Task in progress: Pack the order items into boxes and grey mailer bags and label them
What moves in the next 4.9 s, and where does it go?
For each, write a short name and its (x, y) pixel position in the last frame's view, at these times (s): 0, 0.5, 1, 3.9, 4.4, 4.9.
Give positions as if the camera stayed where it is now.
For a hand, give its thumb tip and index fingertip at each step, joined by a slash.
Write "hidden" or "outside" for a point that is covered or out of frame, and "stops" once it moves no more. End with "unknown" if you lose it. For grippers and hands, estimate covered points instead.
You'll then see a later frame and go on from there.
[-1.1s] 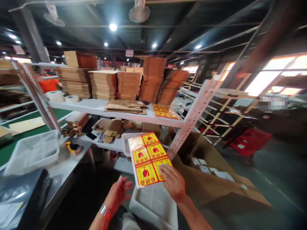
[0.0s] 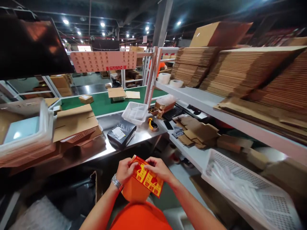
sheet of red and yellow stickers: (143, 181) (134, 153) (120, 155) (205, 157) (200, 153) (200, 153)
single red and yellow sticker: hidden (133, 142) (127, 125) stops
white plastic basket of white strips: (246, 188) (246, 188) hidden (258, 171) (235, 155) hidden
left hand: (136, 162)/(133, 169) (128, 139)/(125, 145) (112, 144)/(111, 154) (203, 150)/(204, 148) (176, 140)/(174, 141) (137, 172)/(136, 169)
right hand: (144, 166)/(145, 166) (136, 136)/(135, 138) (129, 124)/(129, 125) (216, 172)/(214, 174) unknown

